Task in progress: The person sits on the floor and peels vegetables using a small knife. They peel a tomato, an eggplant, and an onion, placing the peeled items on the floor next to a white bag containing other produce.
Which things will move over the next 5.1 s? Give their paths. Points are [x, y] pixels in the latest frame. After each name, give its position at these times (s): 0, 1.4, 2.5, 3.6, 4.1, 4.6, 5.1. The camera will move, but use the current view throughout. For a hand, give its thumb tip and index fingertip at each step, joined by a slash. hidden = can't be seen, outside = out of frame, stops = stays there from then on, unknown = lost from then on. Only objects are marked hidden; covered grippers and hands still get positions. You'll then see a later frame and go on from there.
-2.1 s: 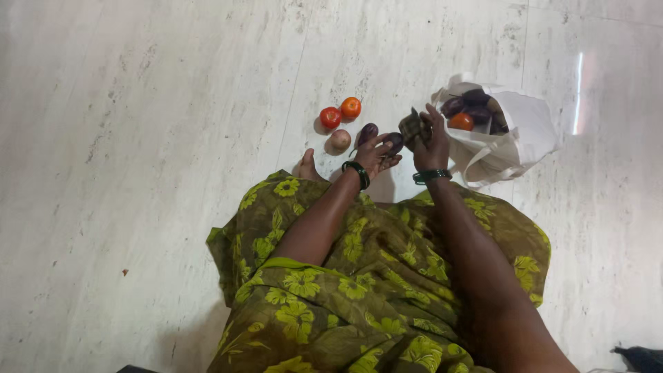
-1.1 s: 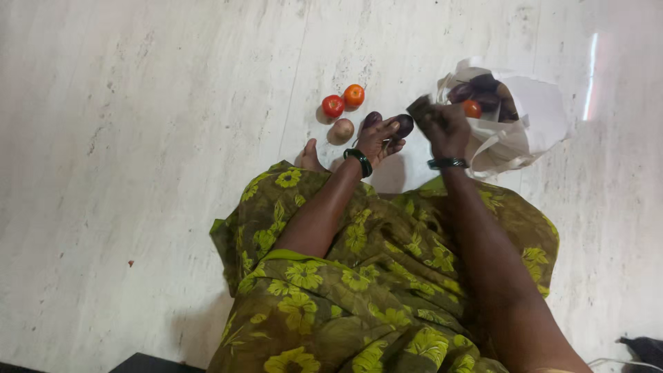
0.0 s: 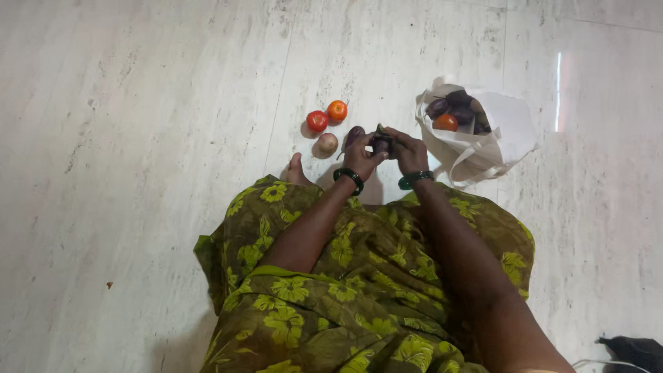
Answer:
left hand: [385, 153]/[379, 132] [382, 149]/[376, 135] [375, 142]/[378, 141] [368, 136]/[377, 144] stops

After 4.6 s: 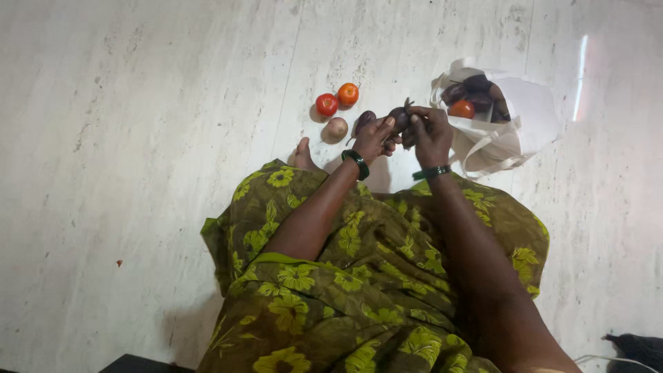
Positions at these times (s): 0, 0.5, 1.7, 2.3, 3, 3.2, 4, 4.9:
small dark purple eggplant: [400, 119] [394, 123] [390, 129] [382, 130] [382, 127] [393, 133] [396, 124] [399, 124]
folded olive checked cloth: [409, 114] [405, 113] [398, 116] [395, 115] [390, 117] [394, 116] [404, 112] [405, 113]
left hand: [391, 119]/[398, 126] [387, 117]/[395, 115] [384, 114]/[397, 126] [379, 114]/[387, 120] [375, 112]/[384, 123] [386, 114]/[397, 130] [388, 118]/[395, 133] [396, 121]/[403, 124]
right hand: [414, 120]/[414, 113] [406, 126]/[402, 109] [406, 133]/[398, 115] [392, 139]/[386, 124] [393, 145]/[381, 127] [404, 131]/[399, 115] [411, 127]/[405, 108] [414, 132]/[405, 109]

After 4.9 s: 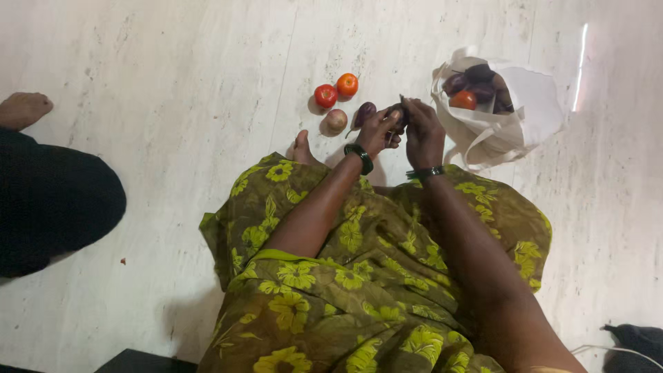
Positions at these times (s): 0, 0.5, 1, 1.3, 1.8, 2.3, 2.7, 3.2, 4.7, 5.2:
right hand: [414, 125]/[406, 100] [419, 120]/[413, 99] [409, 128]/[398, 102] [413, 134]/[404, 101] [416, 121]/[411, 101] [411, 122]/[405, 101] [405, 129]/[394, 115] [400, 129]/[392, 115] [405, 127]/[400, 118] [410, 128]/[403, 115]

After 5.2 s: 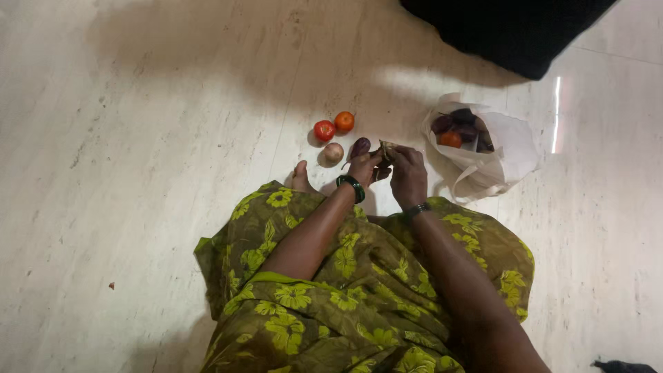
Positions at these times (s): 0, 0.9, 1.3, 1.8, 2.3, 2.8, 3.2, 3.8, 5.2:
left hand: [383, 151]/[389, 153] [374, 150]/[379, 148] [376, 156]/[380, 154] [375, 154]/[379, 154] [378, 155]/[380, 152] [383, 155]/[381, 150] [376, 149]/[378, 146] [375, 146]/[377, 142] [380, 155]/[383, 153]

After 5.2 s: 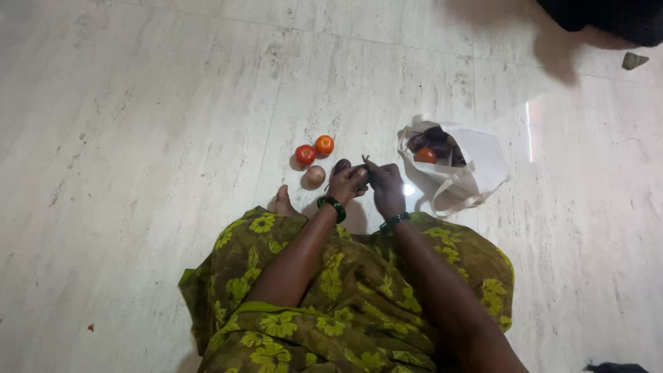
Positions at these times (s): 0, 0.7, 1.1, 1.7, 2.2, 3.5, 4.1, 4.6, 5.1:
small dark purple eggplant: [362, 175] [360, 181] [360, 179] [352, 183] [351, 184] [358, 179] [360, 182] [353, 176] [362, 177]
folded olive checked cloth: [369, 168] [365, 173] [364, 167] [356, 169] [355, 169] [362, 169] [362, 171] [359, 164] [367, 168]
left hand: [362, 171]/[365, 169] [357, 171]/[360, 175] [357, 170]/[361, 175] [350, 164]/[352, 171] [347, 166]/[345, 167] [357, 172]/[356, 172] [359, 176]/[357, 172] [358, 173]/[359, 171] [367, 179]/[361, 173]
right hand: [373, 176]/[368, 161] [369, 178]/[367, 171] [370, 177]/[367, 170] [363, 183]/[356, 172] [364, 183]/[355, 169] [367, 175]/[364, 166] [371, 172]/[364, 170] [365, 175]/[362, 164] [374, 172]/[372, 167]

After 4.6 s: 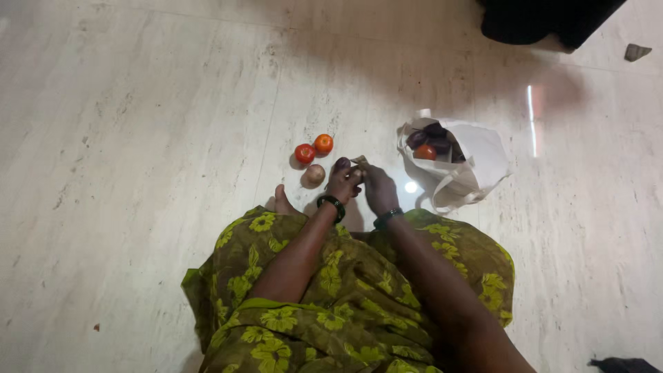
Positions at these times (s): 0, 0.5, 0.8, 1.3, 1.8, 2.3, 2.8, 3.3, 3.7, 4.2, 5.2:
small dark purple eggplant: [355, 175] [364, 177] [365, 175] [361, 172] [360, 175] [354, 174] [358, 171] [367, 164] [366, 166] [365, 165] [369, 169]
folded olive checked cloth: [360, 163] [369, 167] [370, 162] [375, 158] [364, 164] [356, 159] [360, 155] [370, 153] [369, 152] [369, 149] [369, 157]
right hand: [366, 174]/[364, 163] [376, 171]/[374, 165] [378, 169]/[373, 162] [385, 160]/[378, 153] [371, 166]/[366, 161] [367, 174]/[360, 162] [368, 169]/[365, 157] [378, 160]/[374, 152] stops

